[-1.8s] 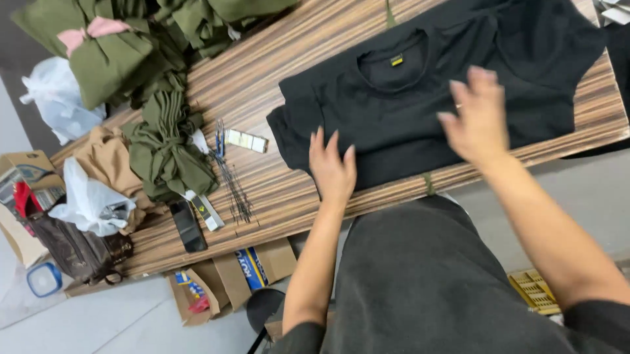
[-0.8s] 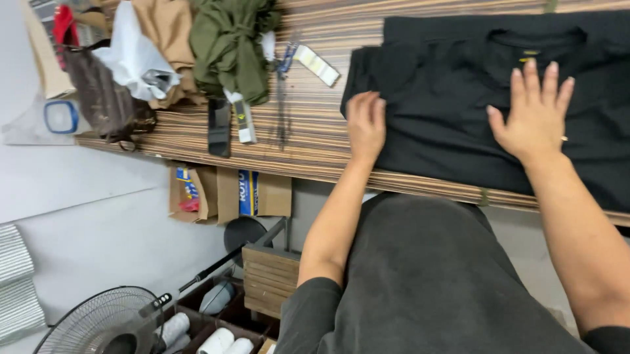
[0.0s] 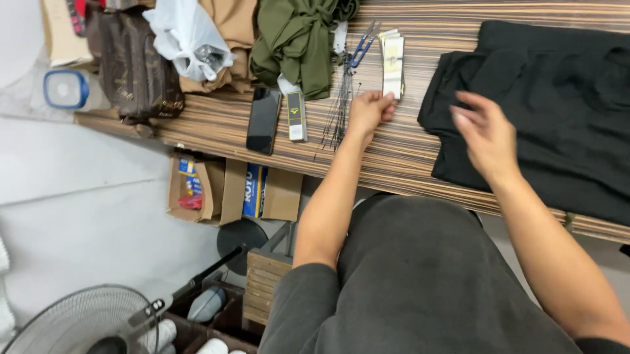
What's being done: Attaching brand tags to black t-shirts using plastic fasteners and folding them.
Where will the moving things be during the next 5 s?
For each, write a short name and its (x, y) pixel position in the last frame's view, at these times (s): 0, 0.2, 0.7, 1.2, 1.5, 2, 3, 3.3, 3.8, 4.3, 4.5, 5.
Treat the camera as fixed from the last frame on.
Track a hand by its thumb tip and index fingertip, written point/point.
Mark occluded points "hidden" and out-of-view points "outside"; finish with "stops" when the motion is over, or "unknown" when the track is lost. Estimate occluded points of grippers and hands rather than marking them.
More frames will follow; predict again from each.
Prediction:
stack of white label tags: (393, 65) (408, 82) (395, 88) (390, 77) (380, 83) stops
single white label tag: hidden hidden (385, 118) (365, 131) (369, 133) (393, 151) (391, 193) (392, 190) (394, 190) (391, 170) (408, 185) (434, 148)
stack of black brand tags: (296, 116) (296, 116) (296, 116) (296, 116) (296, 116) (293, 108) (365, 151) (366, 156) (366, 159) (335, 132) (298, 127) (294, 130)
single black brand tag: hidden hidden hidden hidden hidden hidden (352, 148) (357, 155) (279, 114) (319, 195) (299, 179) (411, 183)
left hand: (393, 95)/(392, 99) (401, 114)/(399, 115) (379, 134)/(373, 130) (351, 148)/(353, 149) (346, 143)/(349, 141) (304, 120)/(288, 120) (355, 137)/(346, 132) (350, 137)/(343, 132) (266, 120)/(261, 115) (333, 145)/(335, 148) (299, 134)/(298, 143) (418, 156)/(412, 148)
right hand: (461, 116)/(467, 95) (415, 87)/(416, 75) (397, 88)/(392, 85) (395, 72)/(397, 66) (367, 91)/(381, 66) (378, 129)/(376, 139) (360, 155)/(350, 156) (363, 151)/(348, 162) (362, 144)/(351, 164) (383, 131)/(369, 133) (397, 159)/(387, 158) (449, 128)/(437, 135)

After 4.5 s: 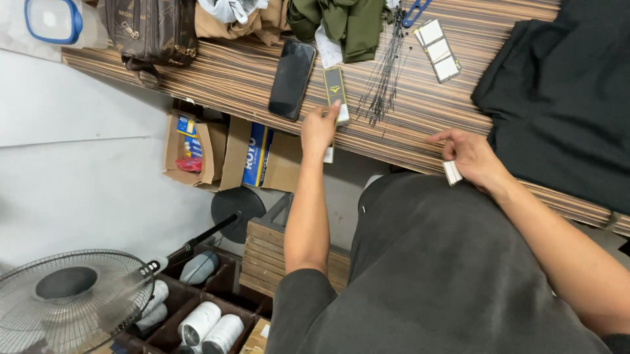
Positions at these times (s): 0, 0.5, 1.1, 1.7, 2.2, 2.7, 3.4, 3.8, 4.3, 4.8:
single white label tag: (452, 171) (491, 133) (527, 141) (525, 141) (515, 146) (510, 145) (507, 137) (506, 132) (504, 135) (504, 138)
single black brand tag: (329, 153) (468, 170) (510, 151) (472, 148) (470, 188) (472, 190) (474, 182) (478, 181) (474, 184) (475, 188)
left hand: (338, 102)/(331, 112) (483, 141)/(474, 132) (519, 111)/(513, 108) (492, 105)/(492, 104) (519, 137)/(511, 143) (501, 135)/(499, 148) (494, 128)/(496, 141) (496, 125)/(495, 137) (496, 132)/(491, 139) (498, 135)/(492, 142)
right hand: (445, 142)/(432, 140) (514, 114)/(497, 120) (537, 139)/(528, 136) (532, 140)/(525, 134) (518, 151)/(527, 130) (514, 161)/(519, 148) (520, 169)/(534, 133) (532, 159)/(528, 155) stops

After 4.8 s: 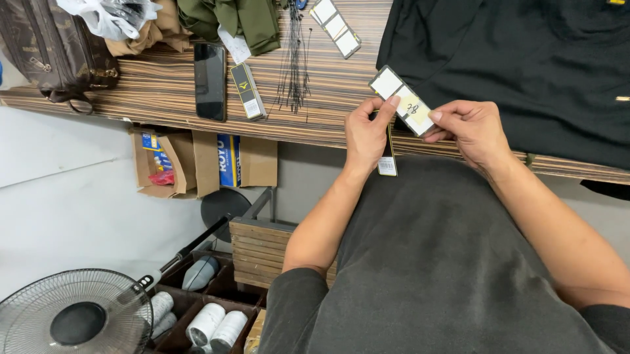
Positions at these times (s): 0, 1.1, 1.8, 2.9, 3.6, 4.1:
single white label tag: (404, 101) (410, 91) (402, 100) (413, 96) (422, 97) (418, 104)
single black brand tag: (388, 154) (358, 172) hidden hidden (381, 181) (377, 182)
left hand: (396, 100)/(395, 107) (419, 124)/(416, 126) (421, 129)/(414, 135) (429, 123)/(417, 111) (432, 123)/(426, 122) (422, 119)/(414, 121)
right hand: (430, 116)/(429, 116) (435, 129)/(423, 120) (436, 134)/(424, 127) (440, 123)/(433, 116) (434, 124)/(426, 124) (439, 122)/(431, 123)

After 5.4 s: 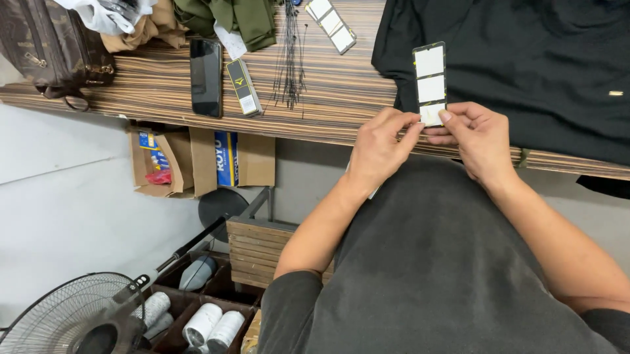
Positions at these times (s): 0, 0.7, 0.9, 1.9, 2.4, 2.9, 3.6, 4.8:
single white label tag: (430, 86) (335, 110) (351, 107) (389, 92) (376, 132) (405, 112) hidden hidden
single black brand tag: (374, 192) (329, 196) (335, 195) (300, 192) (377, 163) (395, 119) (414, 106) (419, 110)
left hand: (418, 125)/(418, 117) (336, 137)/(336, 136) (347, 137)/(348, 134) (272, 154)/(274, 149) (337, 94)/(335, 83) (288, 139)/(288, 134) (271, 132)/(264, 131) outside
right hand: (442, 114)/(439, 112) (376, 107)/(376, 99) (342, 115)/(356, 104) (384, 99)/(381, 91) (378, 149)/(362, 132) (401, 130)/(384, 113) (410, 107)/(400, 101) (421, 99)/(410, 103)

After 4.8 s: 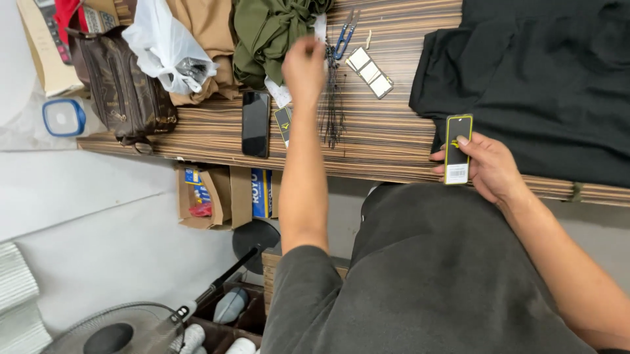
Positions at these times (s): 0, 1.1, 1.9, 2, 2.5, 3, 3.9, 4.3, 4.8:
single white label tag: hidden hidden hidden hidden (617, 145) outside (616, 135) (619, 143) (623, 148)
single black brand tag: (458, 149) (460, 162) (525, 157) (538, 157) (590, 158) (620, 154) (607, 156) (622, 158) (609, 164)
thin black plastic fastener: hidden (317, 102) (427, 107) (451, 108) (568, 123) outside (613, 128) outside outside
left hand: (321, 45)/(321, 40) (311, 102)/(309, 105) (417, 111)/(423, 100) (440, 110)/(445, 103) (559, 125)/(541, 118) (626, 128)/(626, 133) (609, 133)/(596, 136) (622, 140)/(613, 148) (626, 142)/(615, 146)
right hand: (459, 139)/(448, 143) (459, 152)/(448, 147) (530, 146)/(517, 141) (541, 147)/(530, 141) (590, 145)/(592, 136) (614, 144)/(621, 134) (624, 134)/(606, 134) (624, 148)/(606, 136) (617, 155)/(601, 139)

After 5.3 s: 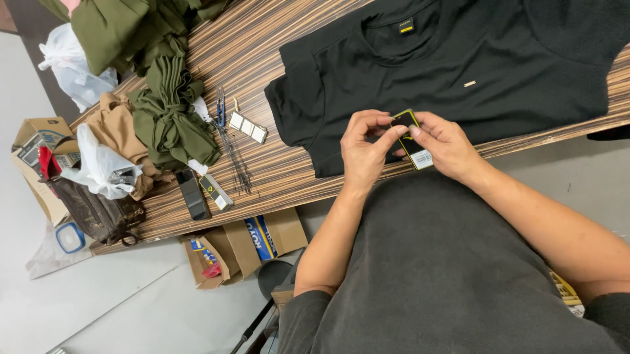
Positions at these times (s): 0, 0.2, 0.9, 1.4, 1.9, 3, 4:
single black brand tag: (412, 140) (415, 135) (423, 136) (419, 107) (420, 89) (418, 71) (420, 79)
thin black plastic fastener: (396, 118) (396, 119) (414, 104) (401, 76) (401, 52) (401, 37) (407, 31)
left hand: (403, 126)/(389, 121) (395, 126)/(388, 120) (415, 114)/(411, 110) (385, 72)/(376, 71) (388, 49)/(389, 53) (388, 46)/(391, 51) (399, 41)/(394, 29)
right hand: (408, 131)/(394, 122) (415, 124)/(401, 117) (417, 94)/(412, 97) (417, 69)/(415, 68) (416, 42)/(415, 44) (410, 18)/(419, 24) (413, 27)/(421, 34)

